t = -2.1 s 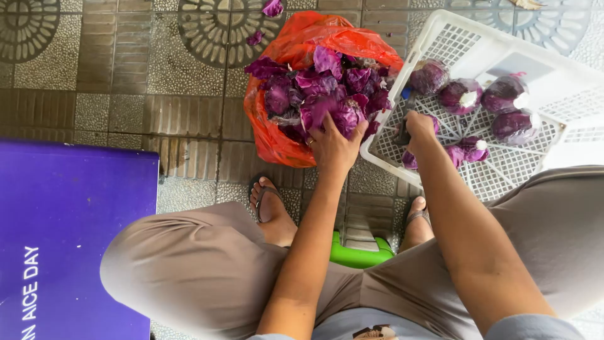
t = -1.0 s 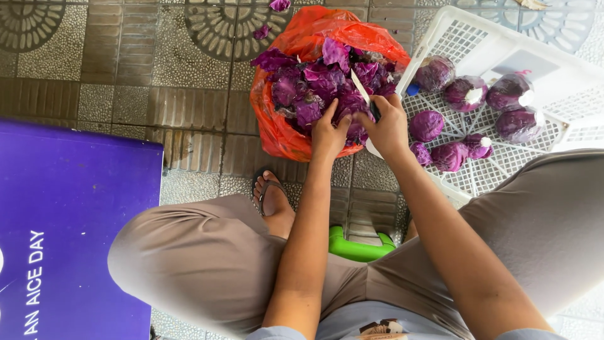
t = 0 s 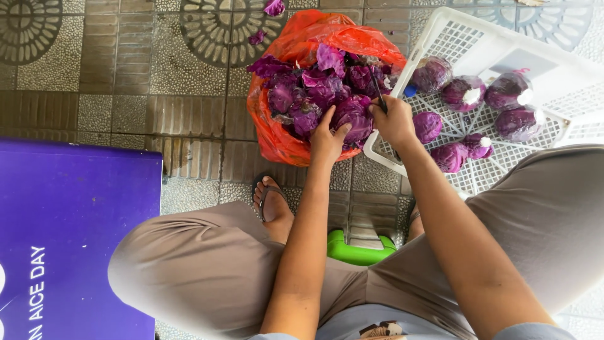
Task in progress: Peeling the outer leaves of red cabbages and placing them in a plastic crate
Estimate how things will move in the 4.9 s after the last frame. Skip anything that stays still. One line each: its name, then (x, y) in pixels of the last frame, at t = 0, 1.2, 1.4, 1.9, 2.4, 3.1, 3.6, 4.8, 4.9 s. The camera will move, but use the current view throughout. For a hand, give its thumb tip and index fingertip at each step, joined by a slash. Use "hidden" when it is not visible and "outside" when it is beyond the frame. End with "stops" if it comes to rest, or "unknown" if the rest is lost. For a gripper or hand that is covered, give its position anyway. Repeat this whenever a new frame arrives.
red cabbage head with loose leaves: (354, 118) (343, 113) (343, 110) (339, 110) (322, 98) (309, 85) (311, 87) stops
black-handled knife: (382, 104) (385, 101) (384, 101) (391, 101) (392, 117) (363, 130) (358, 136) (371, 138) (376, 136)
left hand: (348, 123)/(333, 105) (351, 111)/(322, 106) (354, 114)/(322, 101) (339, 110)/(313, 103) (299, 98)/(305, 107) (299, 100)/(300, 102) (304, 101)/(301, 104) (297, 104)/(300, 103) (294, 104)/(298, 103)
right hand: (371, 108)/(372, 107) (356, 107)/(367, 86) (358, 112)/(368, 103) (381, 104)/(385, 103) (380, 108)/(378, 110) (352, 98)/(348, 64) (338, 107)/(338, 73) (374, 83)/(361, 68) (381, 82)/(370, 65)

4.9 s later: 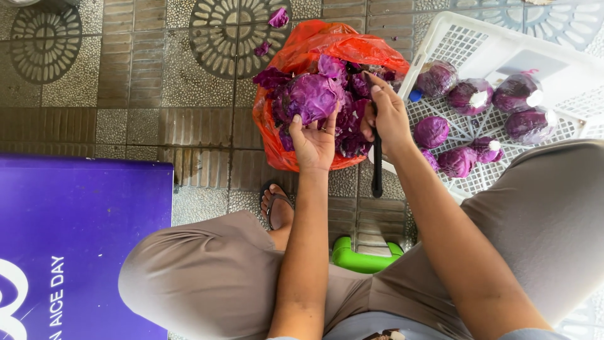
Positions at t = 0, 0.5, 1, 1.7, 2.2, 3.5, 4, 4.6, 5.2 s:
red cabbage head with loose leaves: (312, 98) (316, 98) (317, 99) (309, 99) (311, 99) (297, 111) (305, 103) (319, 103) (320, 102)
black-handled knife: (377, 142) (366, 146) (367, 146) (363, 154) (363, 154) (367, 152) (354, 145) (361, 126) (364, 134)
left hand: (295, 113)/(300, 112) (300, 112)/(307, 109) (303, 114)/(305, 109) (306, 116)/(289, 103) (309, 119)/(285, 98) (278, 105)/(302, 116) (312, 103)/(304, 108) (337, 106)/(308, 105) (338, 107)/(307, 101)
right hand: (379, 89)/(368, 73) (358, 101)/(345, 82) (355, 100)/(345, 83) (347, 109)/(335, 88) (350, 105)/(337, 88) (354, 97)/(340, 88) (321, 118)/(327, 101) (351, 109)/(351, 105) (350, 110)/(347, 94)

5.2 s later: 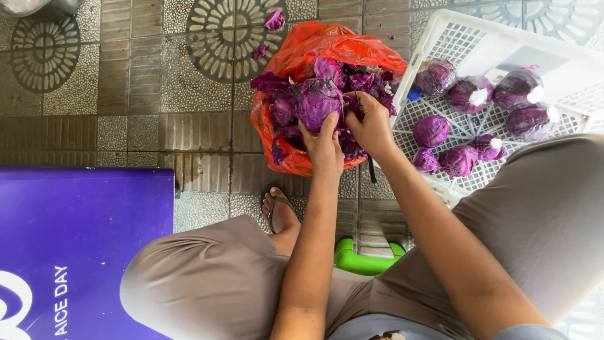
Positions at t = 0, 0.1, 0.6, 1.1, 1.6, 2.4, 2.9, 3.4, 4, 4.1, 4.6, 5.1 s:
red cabbage head with loose leaves: (319, 104) (318, 104) (312, 104) (323, 101) (331, 109) (340, 112) (324, 109) (340, 115) (329, 113) (328, 113) stops
black-handled knife: (364, 135) (365, 135) (384, 130) (381, 141) (378, 139) (385, 135) (394, 143) (391, 143) (384, 126) (388, 129) (363, 121) (362, 126)
left hand: (338, 109)/(306, 104) (333, 108)/(309, 106) (302, 108)/(315, 114) (335, 112)/(311, 100) (346, 114)/(321, 109) (340, 115)/(337, 122) (319, 112)/(322, 120) (346, 135)/(332, 109) (317, 114)/(324, 124) (319, 112)/(324, 123) (326, 111)/(318, 114) (313, 106)/(323, 117)
right hand: (350, 111)/(346, 96) (349, 111)/(345, 97) (351, 99)/(369, 87) (345, 101)/(348, 95) (358, 107)/(355, 105) (376, 96)/(376, 100) (383, 104)/(384, 112) (365, 96)/(367, 101) (367, 107)/(360, 105) (369, 110)/(361, 107) (346, 130)/(348, 111) (341, 122)/(349, 119)

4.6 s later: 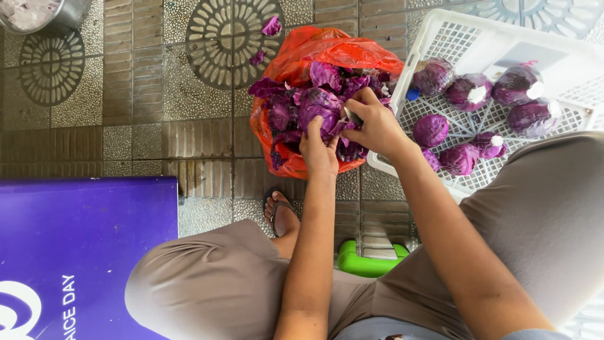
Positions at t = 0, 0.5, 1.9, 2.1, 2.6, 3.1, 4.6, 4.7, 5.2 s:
red cabbage head with loose leaves: (319, 111) (321, 113) (300, 112) (304, 113) (311, 115) (315, 112) stops
black-handled knife: (359, 123) (358, 128) (339, 129) (338, 131) (341, 129) (366, 152) (340, 128) (339, 128) (358, 148)
left hand: (321, 114)/(315, 117) (309, 110)/(320, 120) (297, 108)/(296, 116) (298, 107)/(299, 118) (309, 109)/(306, 115) (319, 115)/(304, 109) (329, 135)/(298, 104) stops
right hand: (343, 132)/(343, 113) (337, 124)/(344, 121) (335, 125)/(319, 94) (331, 131)/(321, 100) (333, 125)/(323, 96) (347, 105)/(334, 92) (333, 125)/(336, 101) (334, 125)/(334, 100) (338, 112)/(334, 100)

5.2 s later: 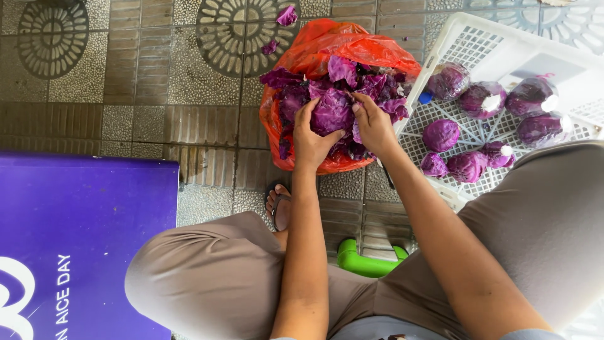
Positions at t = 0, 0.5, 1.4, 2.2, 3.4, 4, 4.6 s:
red cabbage head with loose leaves: (332, 111) (331, 109) (337, 107) (334, 98) (337, 109) (333, 118) (337, 115)
black-handled knife: (375, 146) (397, 151) (419, 142) (415, 127) stops
left hand: (343, 134)/(318, 98) (340, 131)/(312, 100) (353, 126)/(318, 95) (352, 116)/(316, 87) (350, 130)/(320, 97) (323, 121)/(316, 109) (324, 128)/(321, 109)
right hand: (354, 109)/(351, 96) (364, 110)/(357, 104) (403, 98)/(412, 93) (487, 95)/(492, 95) (347, 112)/(353, 103) (332, 136)/(350, 104) (337, 128)/(355, 100)

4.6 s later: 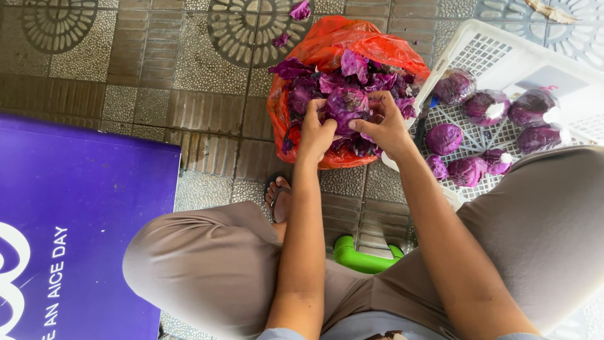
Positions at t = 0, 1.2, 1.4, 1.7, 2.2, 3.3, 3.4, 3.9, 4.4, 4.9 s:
red cabbage head with loose leaves: (346, 110) (369, 98) (365, 98) (367, 103) (368, 102) (370, 98) (369, 98) (383, 97) stops
left hand: (333, 121)/(331, 103) (341, 118)/(344, 108) (354, 107)/(340, 97) (348, 109)/(346, 98) (362, 112)/(345, 97) (356, 121)/(342, 87) (351, 120)/(342, 84) (350, 116)/(362, 82) (365, 101)/(351, 101) (363, 107)/(358, 114)
right hand: (346, 122)/(365, 96) (377, 96)/(385, 100) (372, 100)/(382, 94) (371, 110)/(385, 90) (371, 111)/(385, 88) (345, 110)/(402, 72) (347, 107)/(405, 73) (378, 94)/(400, 79) (388, 91)/(396, 83) (386, 93)/(396, 82)

